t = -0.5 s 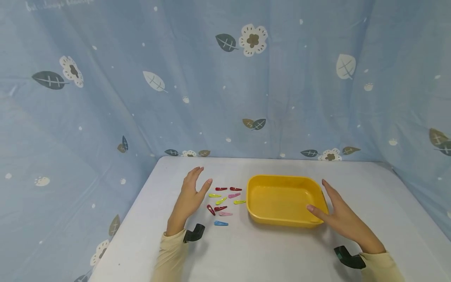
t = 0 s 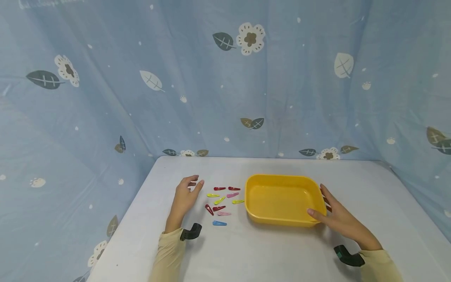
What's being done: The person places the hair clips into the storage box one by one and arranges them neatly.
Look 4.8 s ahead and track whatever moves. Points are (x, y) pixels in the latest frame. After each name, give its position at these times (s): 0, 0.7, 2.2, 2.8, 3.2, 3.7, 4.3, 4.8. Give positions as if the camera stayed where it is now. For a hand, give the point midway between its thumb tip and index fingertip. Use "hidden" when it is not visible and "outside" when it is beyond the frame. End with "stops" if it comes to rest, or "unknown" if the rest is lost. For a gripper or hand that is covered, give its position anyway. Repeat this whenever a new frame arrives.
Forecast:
yellow hair clip: (213, 196) (213, 196) (214, 195) (213, 195) (213, 195) (215, 192) (220, 189) (228, 187)
left hand: (199, 180) (200, 190) (205, 197) (204, 197) (204, 196) (206, 193) (212, 191) (220, 189)

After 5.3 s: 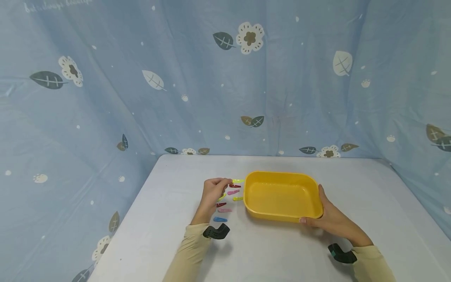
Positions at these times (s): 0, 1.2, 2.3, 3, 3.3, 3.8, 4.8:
yellow hair clip: (237, 181) (267, 174) (290, 177) (294, 181) (294, 183) (294, 182) (295, 187)
left hand: (230, 183) (258, 179) (283, 181) (287, 183) (287, 186) (285, 184) (287, 188)

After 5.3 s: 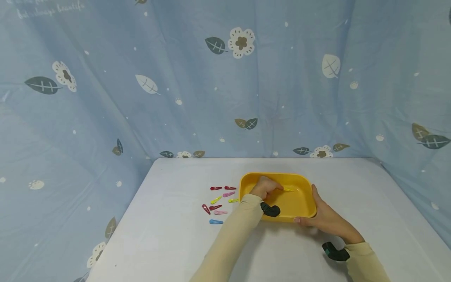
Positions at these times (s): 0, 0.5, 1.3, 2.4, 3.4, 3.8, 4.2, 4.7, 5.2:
left hand: (280, 190) (279, 191) (276, 187) (256, 165) (205, 168) (199, 171) (199, 176) (202, 184) (205, 187)

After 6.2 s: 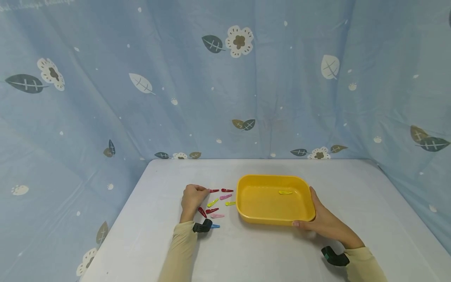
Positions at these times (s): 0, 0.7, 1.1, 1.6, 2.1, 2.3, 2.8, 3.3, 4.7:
dark red hair clip: (214, 190) (214, 191) (215, 190) (214, 190) (213, 190) (213, 190) (214, 189) (216, 187) (238, 183)
left hand: (205, 193) (206, 194) (207, 193) (208, 195) (207, 194) (206, 194) (206, 192) (209, 190) (230, 186)

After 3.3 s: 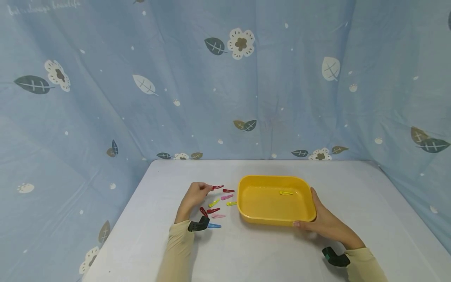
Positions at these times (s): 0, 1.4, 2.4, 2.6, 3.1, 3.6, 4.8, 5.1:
dark red hair clip: (218, 187) (239, 183) (259, 185) (263, 185) (269, 186) (276, 186) (284, 193) (286, 196)
left hand: (210, 190) (231, 186) (251, 187) (255, 188) (261, 189) (268, 189) (277, 196) (280, 198)

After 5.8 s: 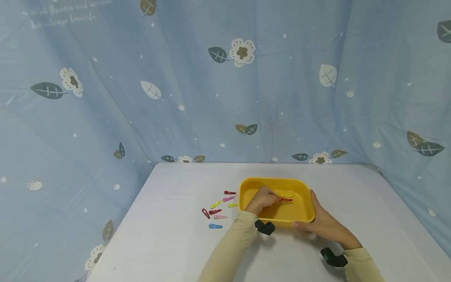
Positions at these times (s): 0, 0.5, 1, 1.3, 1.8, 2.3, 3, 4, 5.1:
left hand: (280, 202) (279, 204) (281, 204) (280, 204) (281, 204) (280, 205) (275, 194) (226, 177) (216, 188)

